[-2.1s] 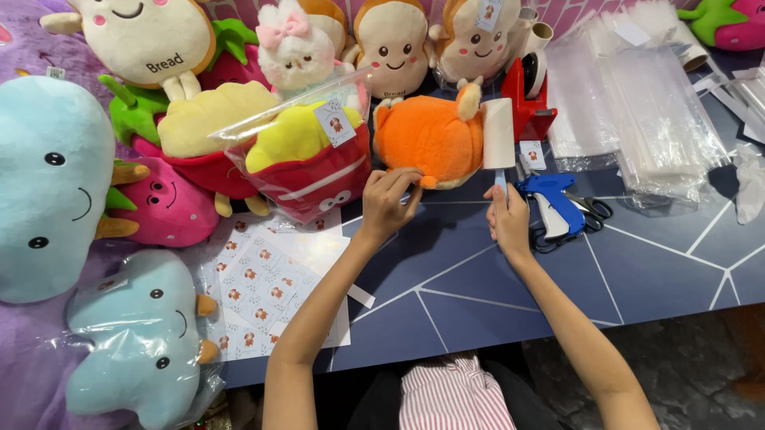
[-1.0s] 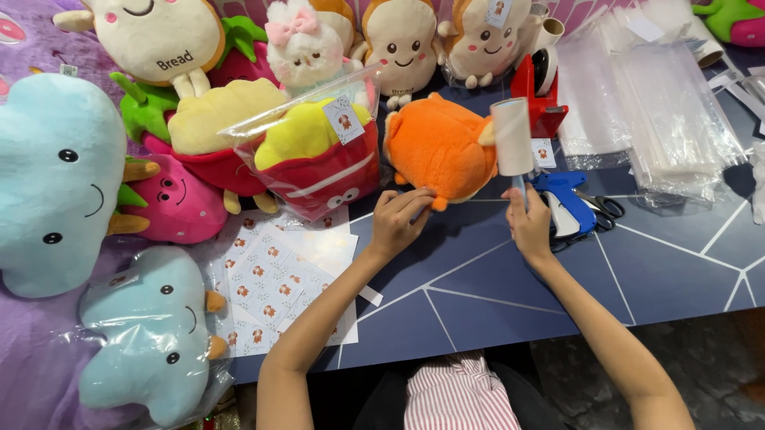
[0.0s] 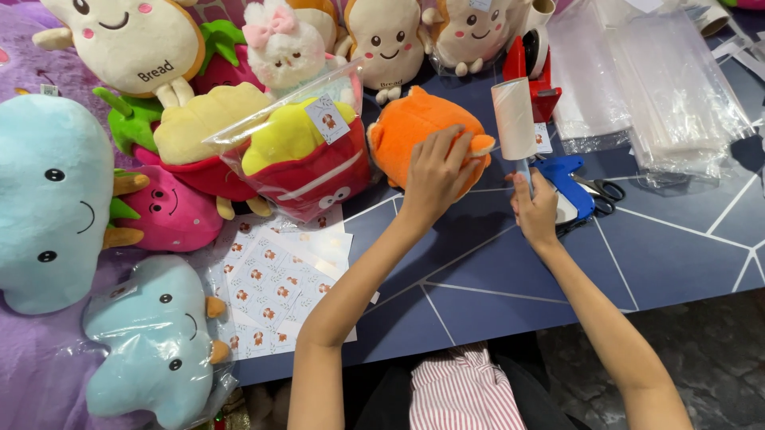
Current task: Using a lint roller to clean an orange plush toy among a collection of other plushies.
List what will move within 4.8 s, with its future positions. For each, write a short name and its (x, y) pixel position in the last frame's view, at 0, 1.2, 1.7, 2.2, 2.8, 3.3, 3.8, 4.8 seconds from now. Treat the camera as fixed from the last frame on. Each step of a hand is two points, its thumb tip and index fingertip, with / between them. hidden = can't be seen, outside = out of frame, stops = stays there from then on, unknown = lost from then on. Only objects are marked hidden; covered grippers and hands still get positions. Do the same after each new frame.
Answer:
orange plush toy: (424, 137) (444, 158) (445, 151) (445, 156) (448, 147) (447, 155) stops
lint roller with blue handle: (515, 130) (481, 160) (482, 179) (501, 143) (488, 179) (512, 152) (503, 185) (516, 158)
left hand: (478, 157)/(469, 134) (425, 202)/(426, 200) (429, 206)/(428, 206) (427, 200)/(430, 199) stops
right hand: (520, 173)/(508, 182) (502, 197)/(506, 189) (524, 205)/(530, 195) (536, 180)/(548, 170) (530, 204)/(533, 192) (551, 185)/(559, 183) (553, 213)/(556, 200) (556, 191)/(562, 192)

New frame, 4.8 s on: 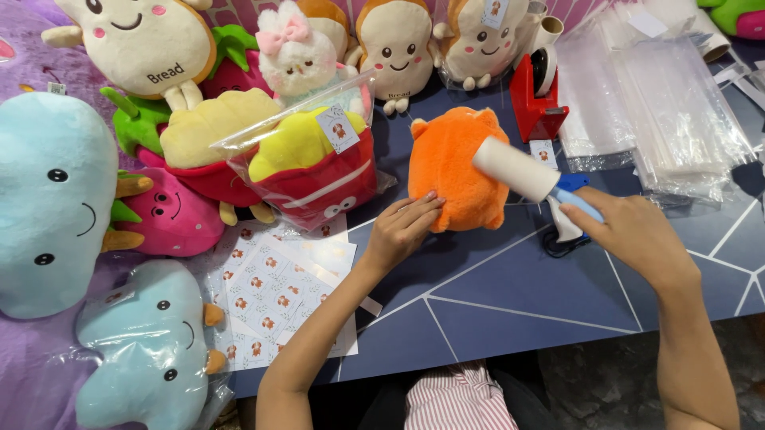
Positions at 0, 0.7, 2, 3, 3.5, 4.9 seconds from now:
orange plush toy: (458, 168) (457, 165) (456, 163) (445, 180) (440, 179) (437, 173)
lint roller with blue handle: (527, 176) (514, 191) (488, 192) (519, 146) (497, 164) (501, 162)
left hand: (438, 215)/(439, 211) (435, 215)/(436, 209) (433, 212)/(437, 205) (385, 175)/(392, 162) (426, 214)/(410, 173) (425, 203)/(406, 166)
right hand: (568, 211)/(573, 211) (555, 220)/(560, 232) (520, 229)/(526, 229) (532, 191)/(520, 203) (509, 211)/(507, 215) (507, 209)/(496, 215)

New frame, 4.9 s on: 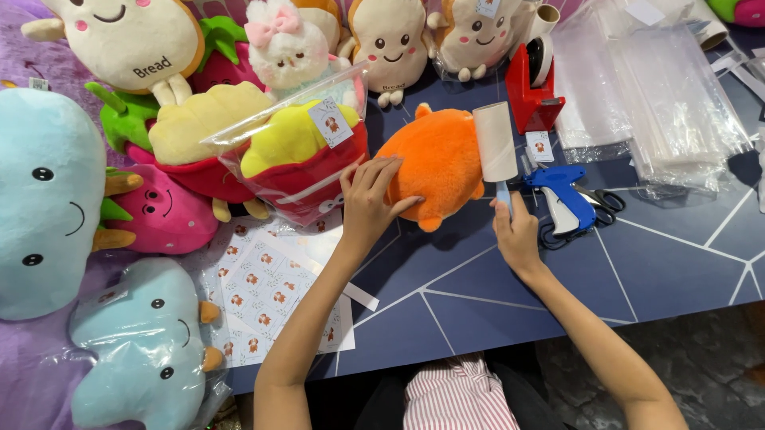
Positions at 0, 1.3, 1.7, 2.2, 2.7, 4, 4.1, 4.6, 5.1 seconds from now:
lint roller with blue handle: (497, 154) (453, 188) (471, 179) (496, 157) (498, 154) (461, 177) (483, 154) (486, 153) (471, 175)
right hand: (503, 202)/(493, 208) (475, 224)/(479, 223) (486, 219)/(487, 217) (503, 202)/(491, 210) (506, 198)/(492, 207) (494, 214)/(488, 210) (507, 198)/(503, 194) (511, 200)/(508, 197) (502, 216)/(499, 213)

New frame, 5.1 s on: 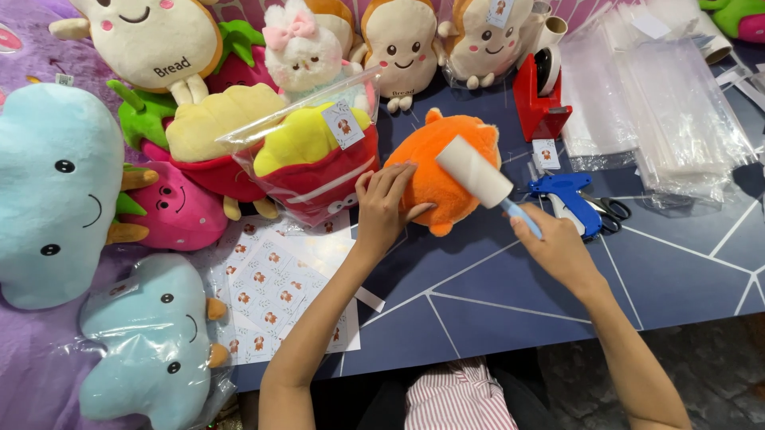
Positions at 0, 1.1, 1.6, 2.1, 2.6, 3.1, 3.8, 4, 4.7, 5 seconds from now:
lint roller with blue handle: (483, 180) (463, 195) (465, 195) (495, 162) (505, 160) (488, 158) (492, 161) (445, 194) (441, 204) (478, 170)
left hand: (434, 202)/(415, 166) (433, 203)/(413, 167) (434, 203)/(415, 166) (433, 201)/(414, 165) (427, 194)/(406, 159) (416, 184)/(392, 152) (416, 184)/(384, 150) (411, 183)/(389, 152) stops
right hand: (514, 221)/(510, 219) (497, 234)/(494, 228) (499, 239)/(494, 230) (517, 208)/(512, 203) (520, 202)/(511, 213) (501, 201)/(496, 210) (502, 203)/(493, 212) (470, 230)/(474, 231) (469, 231)/(470, 230) (490, 211)/(483, 216)

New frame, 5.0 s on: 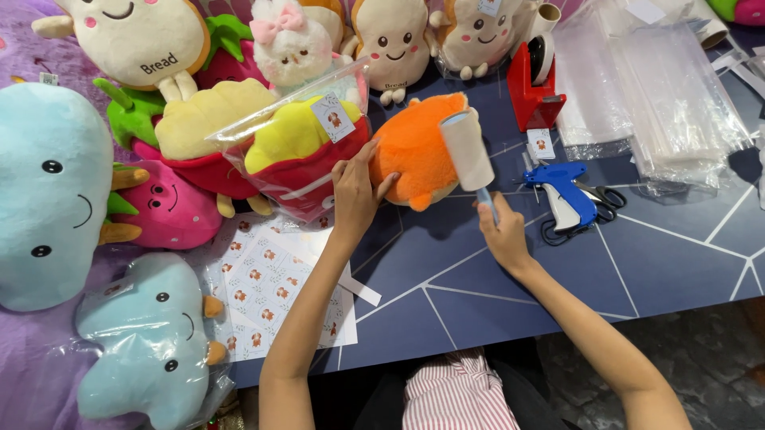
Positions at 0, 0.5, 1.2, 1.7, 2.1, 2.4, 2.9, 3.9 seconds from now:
orange plush toy: (424, 149) (425, 148) (424, 146) (424, 147) (426, 145) (427, 137) stops
lint roller with blue handle: (470, 161) (490, 148) (464, 169) (486, 153) (482, 154) (450, 176) (469, 163) (490, 154)
left hand: (398, 172)/(375, 142) (399, 172)/(375, 140) (398, 172)/(375, 140) (399, 172)/(375, 141) (419, 205)/(398, 150) (413, 185)/(391, 144) (402, 159)/(405, 139) (399, 126)/(396, 119)
right hand: (483, 202)/(476, 208) (497, 191)/(482, 199) (478, 207)/(471, 210) (493, 197)/(480, 206) (492, 197)/(480, 207) (469, 212)/(466, 213) (485, 201)/(474, 211) (500, 198)/(487, 205)

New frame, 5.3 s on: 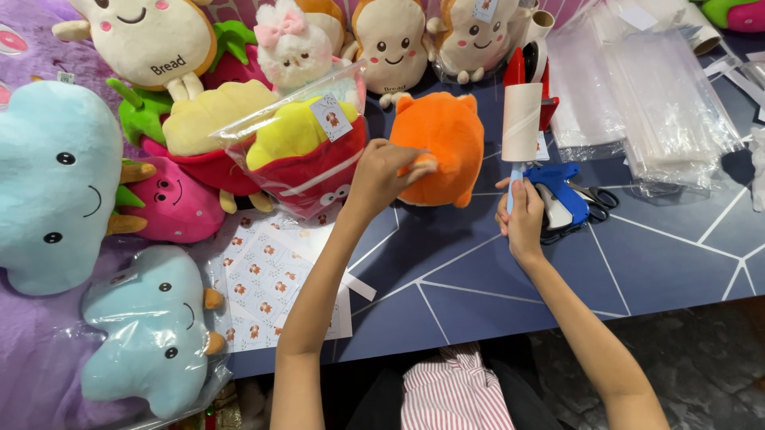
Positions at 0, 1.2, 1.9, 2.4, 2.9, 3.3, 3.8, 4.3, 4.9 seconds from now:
orange plush toy: (438, 148) (449, 139) (449, 140) (445, 138) (438, 139) (437, 133) (435, 132) stops
lint roller with blue handle: (520, 135) (528, 135) (464, 158) (509, 134) (492, 142) (499, 142) (513, 136) (472, 157) (490, 143)
left hand: (431, 170)/(424, 154) (465, 172)/(460, 138) (418, 159)/(401, 158) (414, 160)/(407, 164) (409, 150)/(397, 162) (401, 146)/(392, 159) (396, 143)/(387, 157) stops
right hand: (519, 179)/(498, 188) (525, 180)/(501, 187) (478, 198)/(476, 201) (511, 181)/(504, 187) (497, 187)/(496, 192) (501, 184)/(491, 196) (514, 179)/(501, 191) (480, 196)/(492, 191) (496, 185)/(490, 191)

